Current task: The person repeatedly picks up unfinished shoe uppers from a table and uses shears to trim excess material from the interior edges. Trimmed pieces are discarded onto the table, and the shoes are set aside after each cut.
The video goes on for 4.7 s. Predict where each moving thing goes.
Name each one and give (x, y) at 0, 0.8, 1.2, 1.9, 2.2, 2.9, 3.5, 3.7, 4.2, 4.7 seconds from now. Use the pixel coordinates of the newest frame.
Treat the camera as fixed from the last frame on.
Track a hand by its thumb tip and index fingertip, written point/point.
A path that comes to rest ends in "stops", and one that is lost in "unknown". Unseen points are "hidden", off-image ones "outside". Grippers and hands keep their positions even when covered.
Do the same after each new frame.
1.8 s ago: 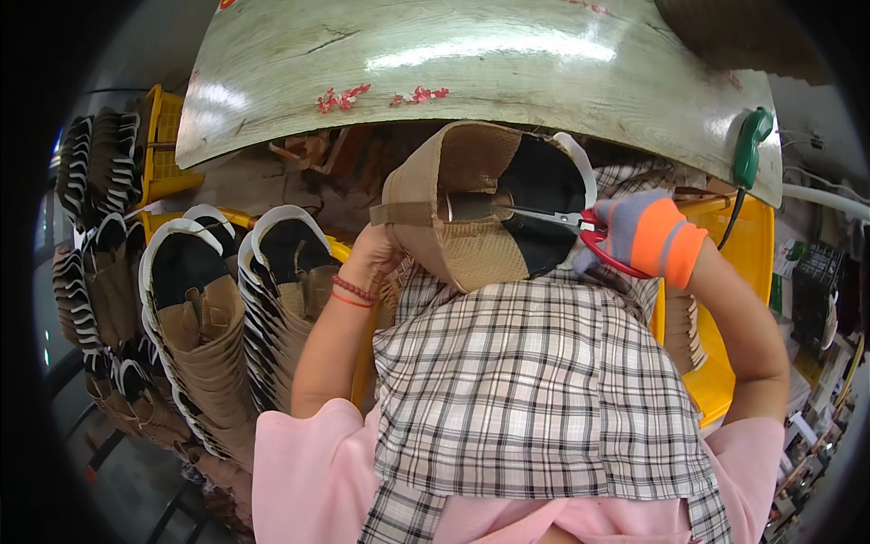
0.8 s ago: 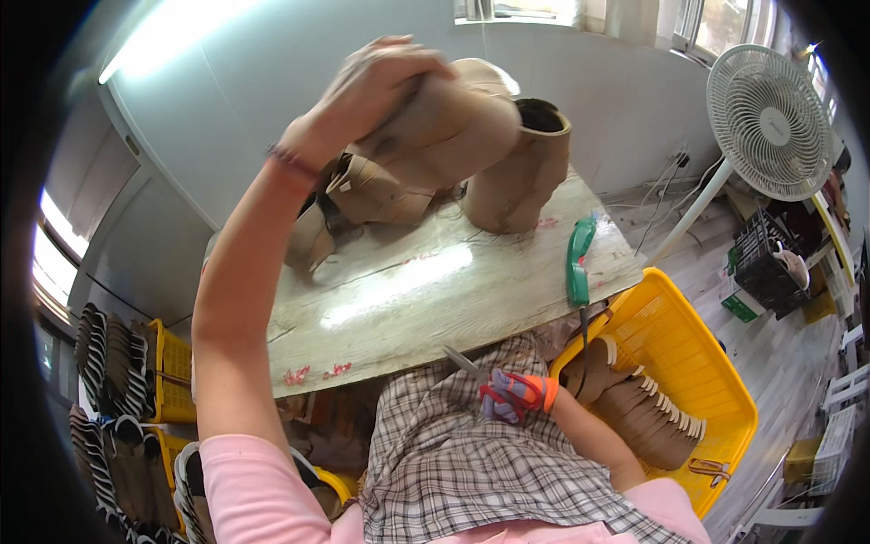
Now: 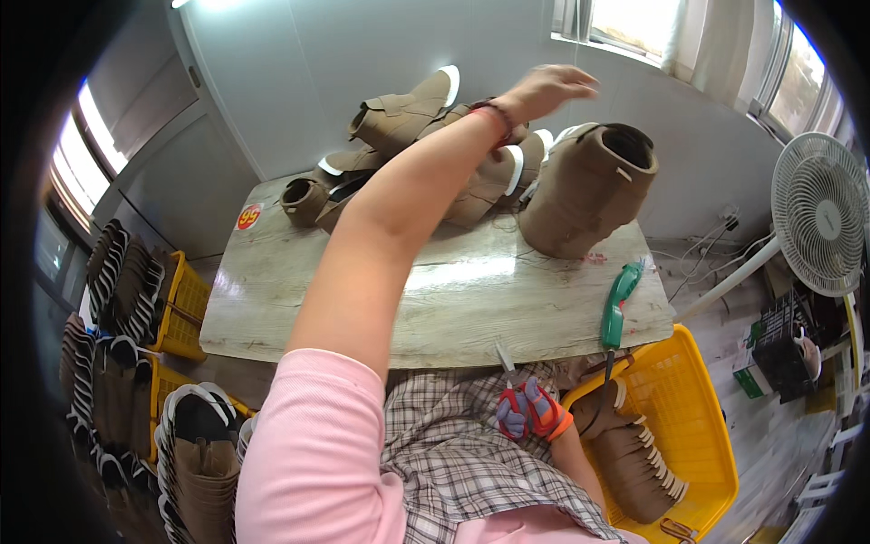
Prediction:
red-handled shears: (513, 377) (521, 387) (484, 397) (467, 398) (452, 395) (437, 393) (467, 398) (479, 382) (460, 434) (465, 418)
brown shoe upper: (401, 116) (337, 227) (409, 415) (416, 413) (411, 410) (414, 413) (414, 412) (411, 412) (411, 430) (411, 432)
left hand: (590, 94)/(591, 83) (238, 237)/(269, 228) (349, 389)/(371, 399) (371, 403)/(381, 394) (373, 393)/(386, 381) (373, 394)/(386, 384) (365, 398)/(383, 390) (362, 401)/(377, 390) (377, 449)/(377, 432) (375, 453)/(379, 443)
right hand: (538, 378)/(502, 417) (519, 403)/(510, 415) (494, 407)/(499, 390) (487, 401)/(487, 386) (466, 401)/(468, 385) (455, 397)/(455, 382) (486, 402)/(487, 387) (485, 397)/(491, 381) (474, 440)/(479, 425) (478, 424)/(483, 411)

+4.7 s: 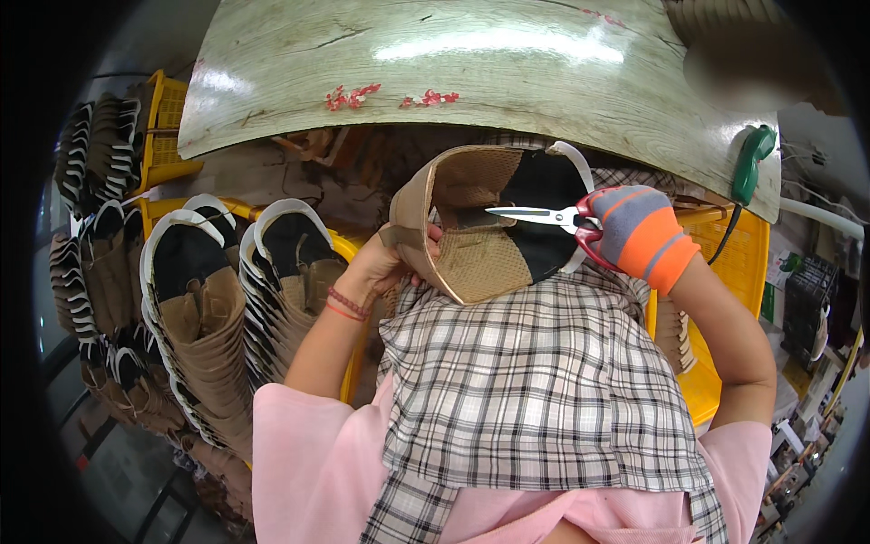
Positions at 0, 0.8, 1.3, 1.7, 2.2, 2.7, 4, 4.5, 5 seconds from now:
red-handled shears: (564, 218) (550, 236) (501, 228) (523, 230) (512, 231) (538, 208) (552, 227) (523, 204) (521, 218)
left hand: (430, 252)/(432, 236) (428, 247)/(436, 231) (431, 249)/(436, 232) (431, 246)/(436, 226) (433, 249)/(435, 229) (432, 247)/(443, 227) (412, 182)/(428, 173) stops
right hand: (583, 231)/(589, 214) (566, 248)/(577, 231) (531, 236)/(539, 218) (532, 277)/(566, 226) (514, 271)/(554, 232) (544, 250)/(578, 212) (558, 265)/(572, 237) (510, 217)/(564, 242) (519, 251)/(560, 236)

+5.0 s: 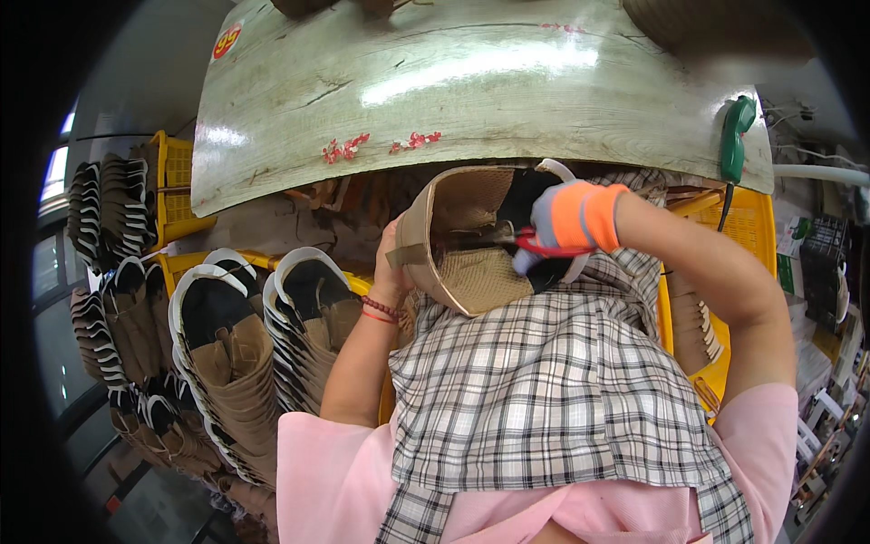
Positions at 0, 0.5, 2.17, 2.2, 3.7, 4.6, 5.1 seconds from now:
red-handled shears: (517, 239) (590, 225) (560, 199) (560, 199) (512, 191) (513, 189) (546, 249)
brown shoe upper: (476, 237) (292, 94) (309, 87) stops
brown shoe upper: hidden outside (473, 214) (473, 212) (474, 217) (479, 219) (475, 225)
left hand: (408, 219)/(420, 211) (239, 138)/(251, 108) (409, 211)/(418, 202) (415, 209)/(421, 203) (414, 196)/(437, 183) (423, 198)/(438, 179) (420, 258)/(432, 239)
right hand: (518, 271)/(557, 250) (578, 250)/(594, 242) (575, 213)/(584, 188) (576, 213)/(585, 188) (540, 199)/(540, 178) (534, 198)/(537, 175) (566, 260)/(570, 240)

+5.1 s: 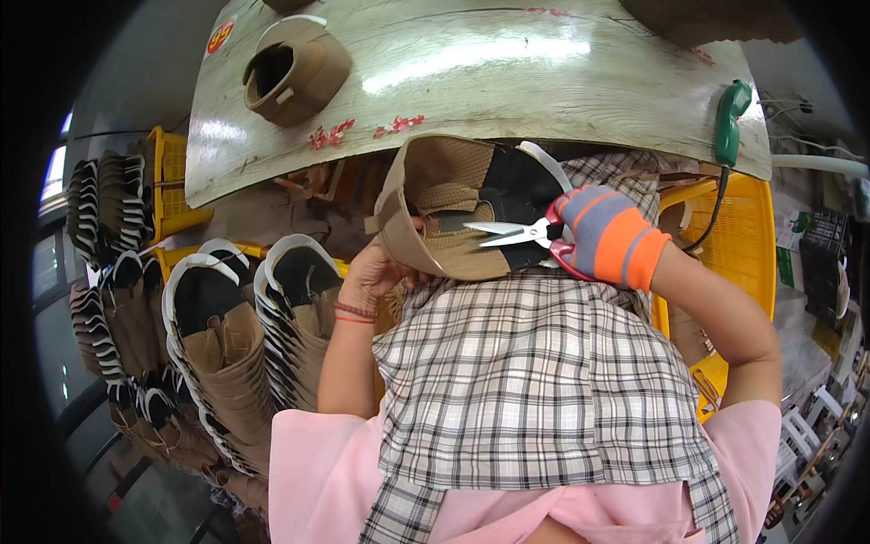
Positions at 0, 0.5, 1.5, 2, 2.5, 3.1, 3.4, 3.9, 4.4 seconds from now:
red-handled shears: (536, 233) (543, 232) (530, 226) (496, 239) (521, 233) (536, 200) (536, 202) (510, 199) (496, 206)
brown shoe upper: (462, 208) (466, 231) (463, 236) (461, 238) (466, 233) (477, 220) (474, 222) (468, 220) (462, 220)
left hand: (408, 243)/(422, 225) (428, 263)/(423, 246) (428, 263)/(432, 248) (428, 264)/(429, 247) (426, 259)/(430, 241) (427, 200)/(429, 183) (418, 207)/(424, 187) (397, 194)/(410, 179) (402, 191)/(407, 176)
right hand: (556, 243)/(560, 224) (560, 238)/(562, 218) (542, 268)/(566, 221) (500, 275)/(536, 235) (519, 279)/(547, 249) (546, 186)/(574, 239) (534, 212)/(578, 235) (487, 207)/(551, 239) (478, 220)/(542, 243)

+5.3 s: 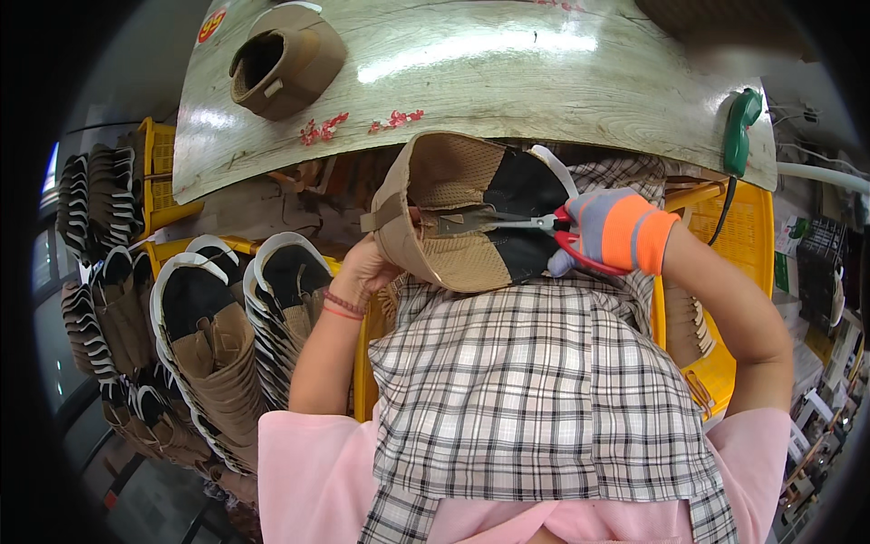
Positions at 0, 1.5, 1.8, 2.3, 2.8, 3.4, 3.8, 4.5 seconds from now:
red-handled shears: (546, 223) (594, 208) (598, 208) (601, 207) (599, 205) (554, 195) (553, 193) (513, 180)
brown shoe upper: (459, 214) (266, 17) (269, 61) (271, 68) stops
brown shoe upper: hidden hidden outside outside outside (457, 202) stops
left hand: (412, 244)/(412, 214) (190, 58)/(203, 31) (240, 36)/(243, 38) outside unknown
right hand: (552, 270)/(587, 232) (579, 229)/(576, 218) (586, 229)/(578, 220) (587, 225)/(579, 220) (585, 226)/(579, 219) (569, 208)/(576, 186) (576, 207)/(579, 184) (540, 187)/(536, 167)

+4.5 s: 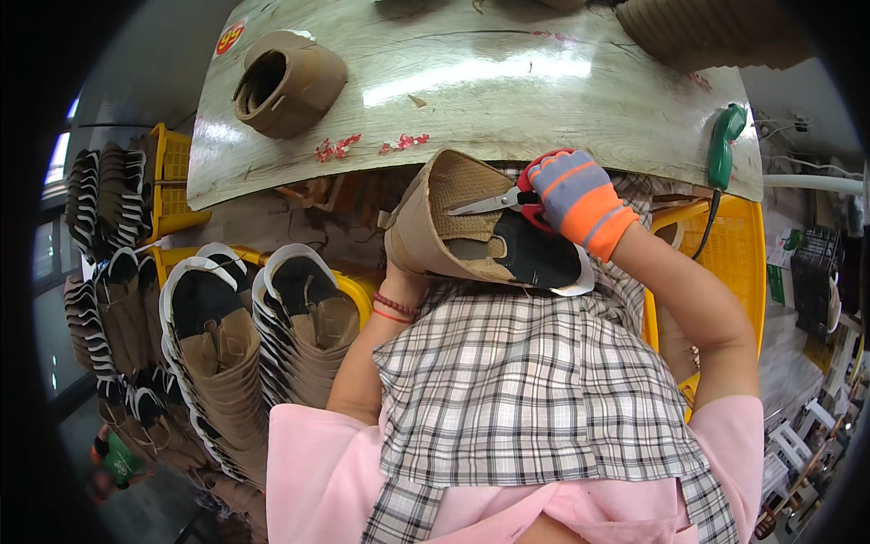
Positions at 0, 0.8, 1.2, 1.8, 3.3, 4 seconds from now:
red-handled shears: (511, 200) (544, 195) (557, 211) (540, 258) (517, 247) (498, 259)
brown shoe upper: (462, 224) (466, 228) (461, 221) (459, 246) (456, 256) (455, 257)
left hand: (414, 200)/(435, 181) (417, 205)/(433, 190) (402, 209)/(421, 197) (424, 276)/(421, 243) (428, 284)/(429, 258) (429, 286)/(428, 262)
right hand: (535, 206)/(532, 187) (560, 209)/(565, 190) (580, 224)/(581, 205) (559, 269)/(562, 246) (533, 284)/(554, 237) (520, 278)/(539, 254)

